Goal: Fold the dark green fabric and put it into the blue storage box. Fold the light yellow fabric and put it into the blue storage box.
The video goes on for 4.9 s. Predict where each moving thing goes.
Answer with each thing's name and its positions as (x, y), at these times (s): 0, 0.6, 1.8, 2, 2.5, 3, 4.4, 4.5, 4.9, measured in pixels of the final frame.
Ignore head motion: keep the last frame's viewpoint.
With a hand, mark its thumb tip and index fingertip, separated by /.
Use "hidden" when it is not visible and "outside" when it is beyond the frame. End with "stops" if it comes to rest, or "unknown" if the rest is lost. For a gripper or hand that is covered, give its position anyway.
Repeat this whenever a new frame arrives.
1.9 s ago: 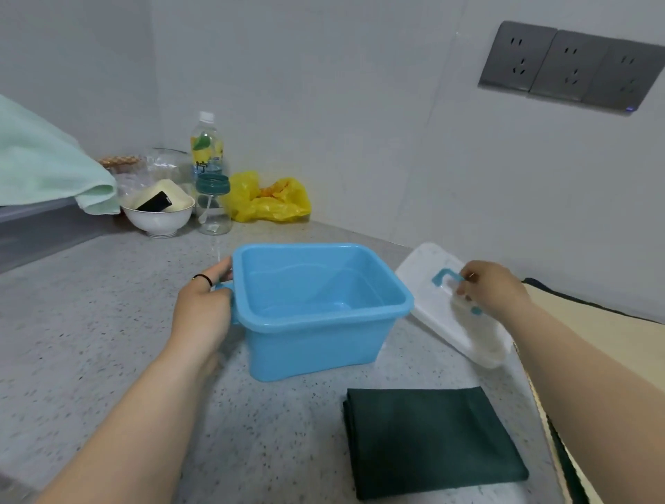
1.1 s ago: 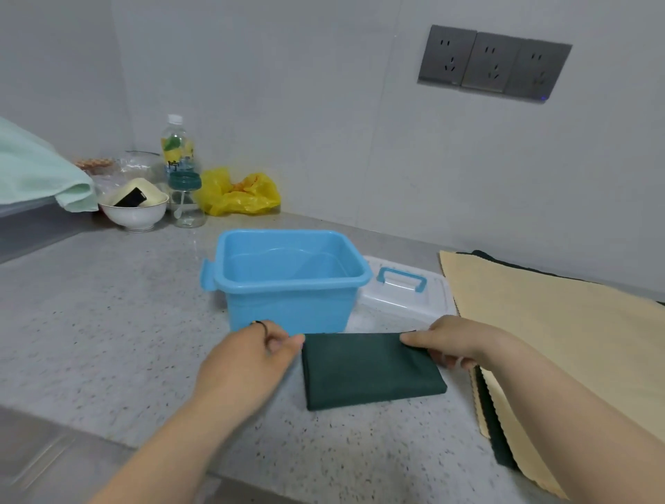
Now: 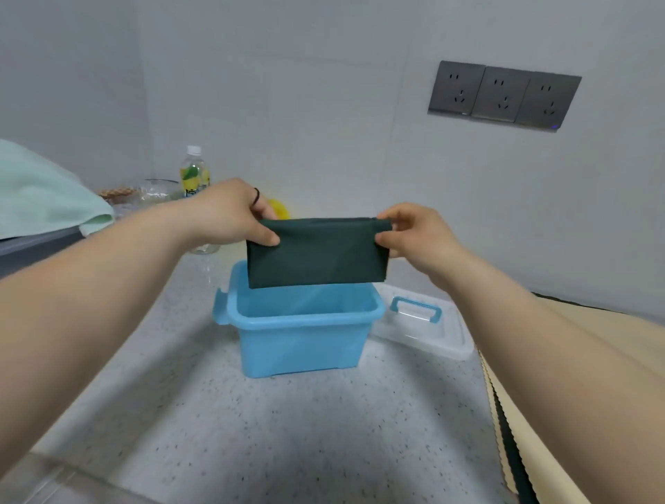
blue plastic storage box: (303, 321) (303, 321) (303, 321) (280, 321) (173, 295) (99, 286) hidden hidden hidden
white lid with blue handle: (418, 321) hidden (409, 312) (409, 315) (283, 272) (244, 261) (250, 267) stops
folded dark green fabric: (318, 251) (301, 318) (272, 318) (272, 318) (272, 318) (272, 318) hidden hidden hidden
light yellow fabric: (613, 348) (613, 348) (613, 348) (613, 348) (613, 348) (613, 348) outside outside outside
left hand: (281, 241)/(281, 236) (263, 322)/(265, 308) (308, 286)/(308, 313) (293, 337)/(291, 328) (192, 296)/(193, 293) (130, 270)/(122, 276) (556, 481)/(555, 428) (596, 497)/(597, 443) (544, 422)/(556, 450)
right hand: (375, 236)/(372, 226) (335, 305)/(336, 294) (413, 335)/(408, 327) (413, 345)/(399, 327) (283, 294)/(287, 286) (257, 277)/(254, 267) (586, 503)/(562, 502) (588, 498)/(562, 502) (641, 498)/(605, 479)

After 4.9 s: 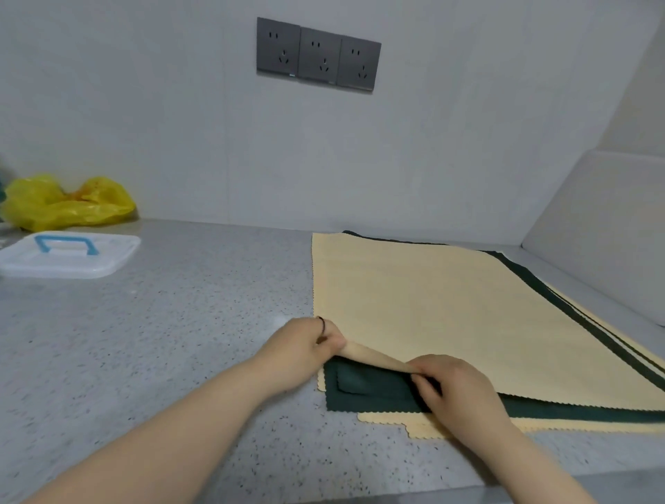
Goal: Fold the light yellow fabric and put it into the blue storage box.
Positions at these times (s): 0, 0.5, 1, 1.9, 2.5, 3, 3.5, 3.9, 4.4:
light yellow fabric: (449, 312) (350, 302) (268, 353) (266, 317) (272, 318) (268, 310) (274, 309) (269, 332) (268, 343)
left hand: (343, 332)/(347, 350) (165, 309)/(169, 329) (37, 346)/(43, 373) (97, 286)/(83, 310) (119, 275)/(96, 299) (228, 335)/(227, 307) (176, 337)/(165, 306) (153, 372)/(141, 329) (177, 363)/(185, 330)
right hand: (410, 366)/(392, 362) (448, 359)/(421, 337) (427, 376)/(446, 391) (400, 301)/(407, 308) (398, 297)/(402, 296) (237, 329)/(240, 303) (332, 332)/(354, 307) (360, 347)/(380, 319) (351, 323)/(346, 320)

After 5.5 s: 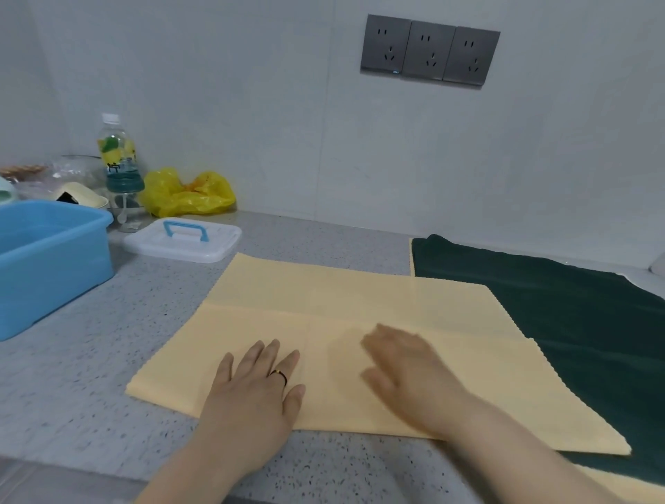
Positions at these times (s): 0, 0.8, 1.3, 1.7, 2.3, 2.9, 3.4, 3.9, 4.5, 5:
light yellow fabric: (362, 341) (358, 347) (330, 341) (317, 340) (356, 329) (350, 335) (368, 358) (361, 375) (358, 374) (344, 373)
left hand: (298, 368)/(296, 329) (252, 357)/(245, 317) (347, 351)/(345, 315) (348, 353)/(349, 314) (305, 269)/(299, 210) (258, 233)/(253, 238) unknown
right hand: (361, 361)/(355, 325) (492, 353)/(490, 332) (413, 287)/(409, 275) (399, 278)/(394, 273) (407, 260)/(418, 260) (491, 272)/(502, 278) (551, 339)/(525, 331) (568, 415)/(531, 381) (581, 429)/(540, 406) (462, 336)/(448, 313)

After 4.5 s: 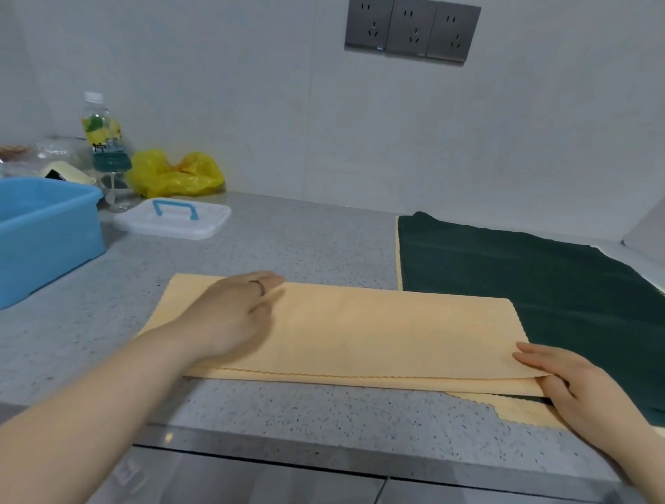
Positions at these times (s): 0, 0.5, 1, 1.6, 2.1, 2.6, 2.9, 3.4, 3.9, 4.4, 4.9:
light yellow fabric: (343, 333) (331, 335) (330, 339) (333, 338) (329, 335) (331, 331) (334, 334) (335, 334) (330, 337) (321, 343) (320, 344)
left hand: (270, 291)/(283, 263) (318, 307)/(310, 278) (309, 306)/(306, 277) (253, 295)/(256, 269) (372, 431)/(366, 416) (369, 398)/(357, 410) (358, 392)/(348, 392) (340, 382)/(334, 400) (349, 305)/(350, 275) (336, 311)/(338, 282) (329, 311)/(331, 282)
right hand: (543, 373)/(508, 357) (437, 295)/(426, 275) (355, 307)/(380, 288) (466, 321)/(480, 297) (461, 413)/(455, 400) (461, 382)/(467, 387) (464, 385)/(461, 388) (470, 402)/(456, 398) (454, 403)/(459, 414) (348, 290)/(359, 273) (465, 314)/(493, 303)

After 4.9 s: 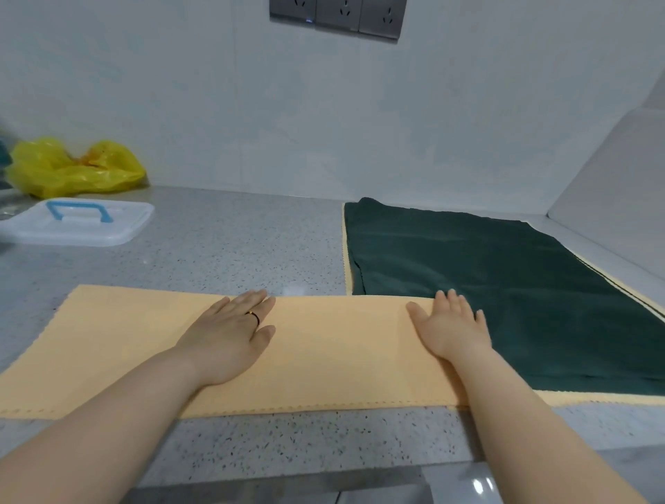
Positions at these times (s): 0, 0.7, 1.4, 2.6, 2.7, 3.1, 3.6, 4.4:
light yellow fabric: (265, 351) (232, 340) (239, 342) (259, 339) (255, 341) (236, 351) (340, 342) (336, 340)
left hand: (270, 316)/(272, 283) (209, 309)/(205, 277) (168, 322)/(162, 285) (42, 347)/(27, 362) (28, 345)/(1, 359) (74, 242)/(42, 253) (293, 284)/(291, 300) (313, 372)/(304, 301)
right hand: (412, 301)/(439, 287) (324, 418)/(311, 405) (207, 333)/(204, 312) (188, 323)/(187, 289) (184, 323)/(186, 290) (244, 299)/(244, 272) (317, 313)/(312, 287) (322, 308)/(313, 286)

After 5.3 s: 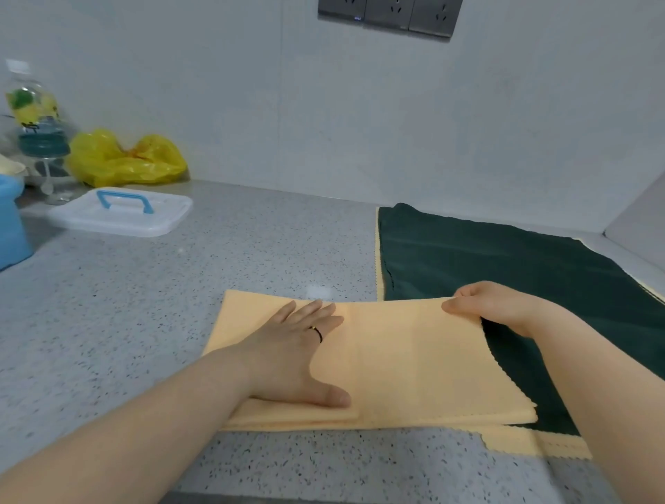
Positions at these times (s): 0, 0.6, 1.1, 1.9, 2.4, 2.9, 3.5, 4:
light yellow fabric: (364, 362) (344, 350) (283, 364) (296, 358) (283, 355) (287, 354) (284, 352) (293, 385)
left hand: (350, 399)/(346, 308) (340, 355)/(334, 294) (201, 328)/(218, 280) (304, 300)/(305, 293) (259, 314)/(256, 282) (284, 298)/(297, 278) (247, 346)/(249, 302) (280, 375)/(240, 397)
right hand: (438, 307)/(461, 316) (342, 211)/(351, 225) (240, 280)/(244, 309) (308, 321)/(309, 283) (315, 313)/(315, 284) (325, 341)/(325, 306) (322, 337)/(322, 299) outside/(315, 457)

